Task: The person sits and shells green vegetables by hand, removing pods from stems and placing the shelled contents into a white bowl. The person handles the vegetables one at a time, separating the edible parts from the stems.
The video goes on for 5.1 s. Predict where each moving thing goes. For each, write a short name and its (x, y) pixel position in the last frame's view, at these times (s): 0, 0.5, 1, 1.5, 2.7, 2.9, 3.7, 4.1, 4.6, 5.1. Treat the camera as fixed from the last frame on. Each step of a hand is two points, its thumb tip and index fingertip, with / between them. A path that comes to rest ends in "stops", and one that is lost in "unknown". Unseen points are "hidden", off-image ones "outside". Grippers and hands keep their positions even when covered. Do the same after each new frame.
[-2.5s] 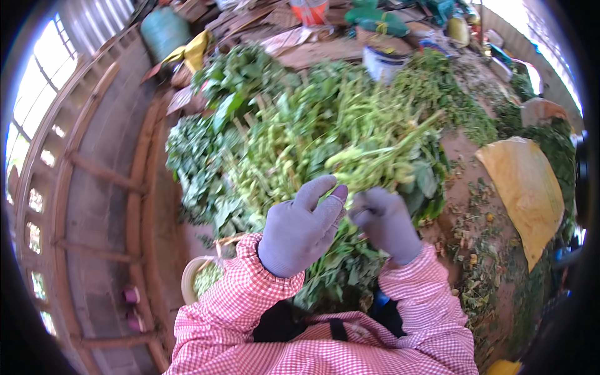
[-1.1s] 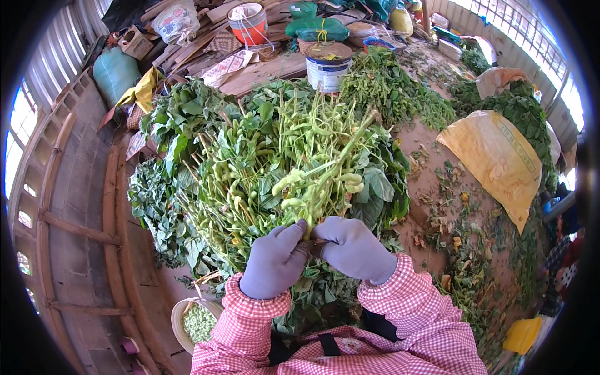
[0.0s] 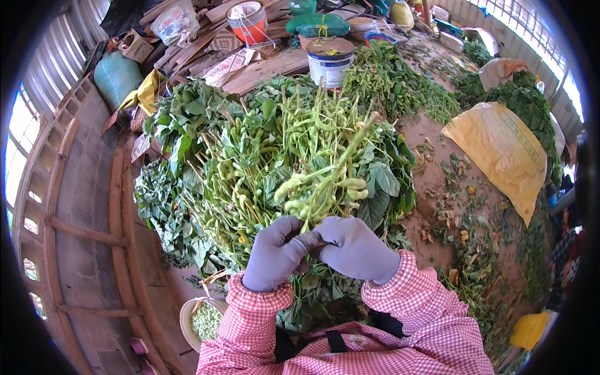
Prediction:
soybean stalk with green pods: (325, 185) (317, 178) (324, 175) (313, 172) (325, 181) (324, 182) (309, 168) (294, 169) (310, 172) (311, 172)
left hand: (310, 229)/(311, 236) (294, 223)/(307, 223) (285, 225)/(300, 224) (300, 217)/(305, 214) (303, 219)/(306, 230) (300, 220)/(304, 229) (274, 219)/(286, 209) (292, 215)/(299, 212) (304, 234)/(305, 214) (300, 224)/(303, 218)
right hand: (321, 251)/(315, 245) (330, 224)/(323, 207) (329, 236)/(330, 223) (325, 232)/(315, 204) (319, 246)/(313, 241) (316, 246)/(311, 245) (327, 208)/(327, 209) (315, 231)/(308, 217) (314, 236)/(317, 243) (318, 235)/(316, 231)

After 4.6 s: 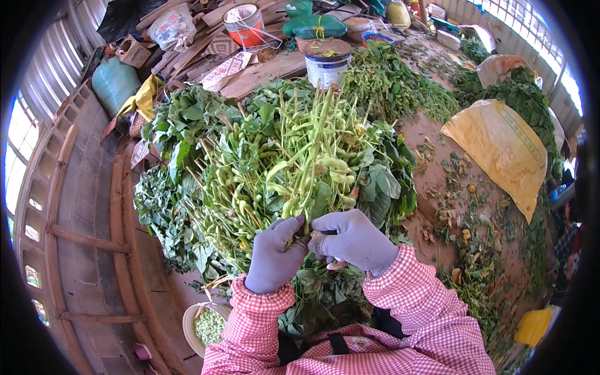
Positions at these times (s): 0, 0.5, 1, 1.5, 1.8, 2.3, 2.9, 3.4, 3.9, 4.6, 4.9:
soybean stalk with green pods: (309, 176) (311, 176) (297, 173) (291, 172) (269, 174) (282, 171) (285, 175) (287, 180) (282, 170) (296, 170) (297, 165)
left hand: (305, 239)/(305, 218) (301, 228)/(303, 222) (289, 223)/(294, 216) (308, 225)/(318, 223) (314, 218)/(320, 220) (312, 240)/(314, 218) (310, 234)/(314, 230) (309, 223)/(313, 232) (291, 230)/(305, 221) (317, 239)/(321, 246) (312, 237)/(317, 238)
right hand: (315, 241)/(318, 248) (319, 240)/(317, 236) (345, 205)/(344, 190) (349, 211)/(344, 212) (339, 234)/(330, 222) (326, 246)/(327, 248) (329, 250)/(322, 243) (328, 256)/(318, 249) (344, 237)/(332, 228) (345, 227)/(333, 222) (334, 245)/(320, 237)

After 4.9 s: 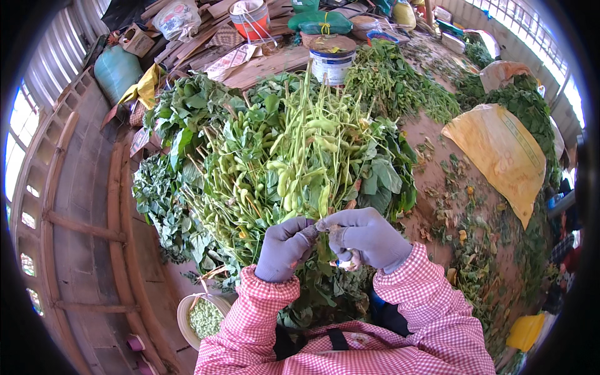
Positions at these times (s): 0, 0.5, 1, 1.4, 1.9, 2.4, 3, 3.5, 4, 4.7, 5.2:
soybean stalk with green pods: (302, 155) (304, 157) (307, 157) (299, 157) (289, 156) (285, 155) (284, 158) (292, 155) (294, 157) (306, 152) (321, 159)
left hand: (313, 227)/(318, 229) (319, 240)/(322, 226) (318, 231)/(322, 231) (314, 233)/(319, 228) (304, 236)/(310, 231) (320, 241)/(323, 236) (318, 249)/(317, 234) (319, 255)/(324, 230) (332, 242)/(334, 244) (340, 242)/(344, 244) (310, 215)/(322, 212)
right hand: (336, 235)/(322, 228) (328, 246)/(328, 251) (333, 247)/(332, 242) (333, 243)/(330, 240) (350, 229)/(334, 226) (339, 233)/(323, 234) (329, 256)/(327, 256) (333, 256)/(336, 260) (342, 258)/(338, 260) (342, 144)/(343, 150) (360, 183)/(356, 190)

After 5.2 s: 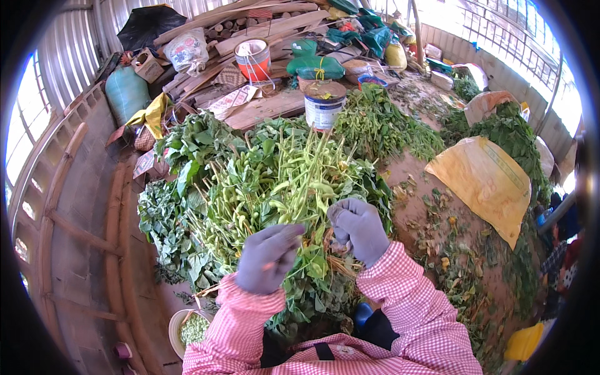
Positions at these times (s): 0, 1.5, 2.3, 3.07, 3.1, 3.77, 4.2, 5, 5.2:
soybean stalk with green pods: (304, 192) (305, 205) (311, 203) (306, 210) (306, 210) (304, 212) (293, 207) (295, 215) (276, 200)
left hand: (293, 233)/(303, 232) (307, 242)/(310, 228) (298, 225)/(305, 222) (305, 248)/(309, 221) (304, 249)/(309, 221) (304, 233)/(306, 229) (281, 219)/(289, 218) (298, 227)/(301, 240) (276, 225)/(288, 230)
right hand: (333, 210)/(331, 216) (325, 247)/(322, 240) (332, 226)/(332, 212) (320, 251)/(318, 244) (320, 251)/(320, 245) (317, 251)/(307, 237) (335, 224)/(333, 209) (313, 243)/(317, 234) (291, 239)/(296, 226)

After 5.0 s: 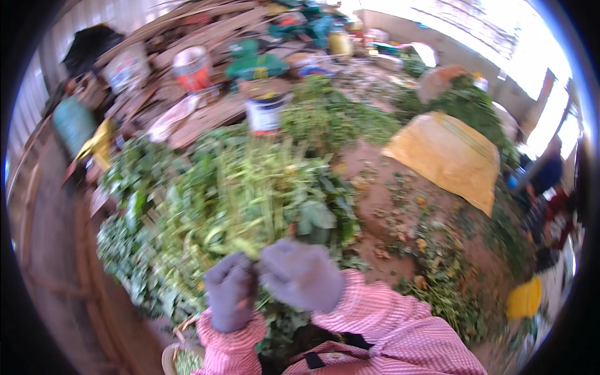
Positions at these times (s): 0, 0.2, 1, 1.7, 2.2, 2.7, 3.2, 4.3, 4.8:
soybean stalk with green pods: (239, 244) (214, 233) (232, 242) (249, 228) (248, 229) (252, 226) (259, 223) (276, 220) (283, 219)
left hand: (245, 257)/(252, 269) (221, 261)/(235, 261) (243, 275)/(245, 266) (251, 253)/(257, 249) (252, 260)/(259, 250) (147, 344)/(155, 346) (174, 314)/(171, 309) (272, 270)/(261, 257) (277, 257)/(275, 251)
right hand: (266, 272)/(268, 261) (242, 270)/(243, 256) (263, 275)/(272, 275) (279, 270)/(274, 266) (280, 264)/(282, 263) (293, 238)/(287, 234) (296, 230)/(288, 222) (287, 260)/(280, 245) (291, 268)/(276, 255)

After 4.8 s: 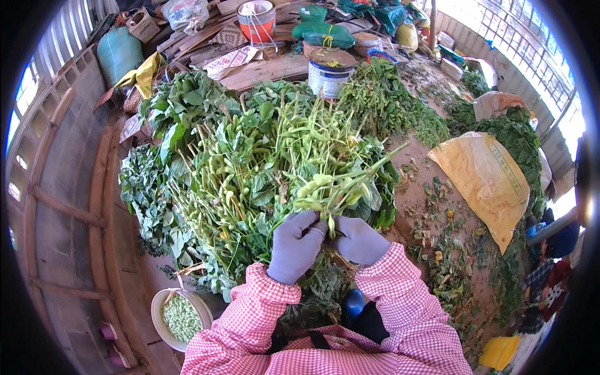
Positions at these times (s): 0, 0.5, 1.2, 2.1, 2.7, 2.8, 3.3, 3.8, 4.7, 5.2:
soybean stalk with green pods: (337, 187) (340, 189) (331, 185) (326, 184) (332, 184) (332, 186) (329, 185) stops
left hand: (321, 225)/(320, 218) (321, 221)/(327, 213) (304, 235)/(299, 225) (300, 223)/(302, 217) (299, 221)/(307, 218) (304, 229)/(307, 219) (299, 238)/(300, 214) (300, 240)/(300, 213) (298, 225)/(299, 228) (299, 223)/(301, 227)
right hand: (329, 240)/(317, 223) (342, 235)/(334, 218) (337, 210)/(343, 195) (380, 190)/(374, 173) (316, 224)/(312, 226) (315, 230)/(315, 236) (309, 238)/(313, 247) (309, 239)/(311, 244) (308, 246)/(299, 241) (325, 209)/(318, 216)

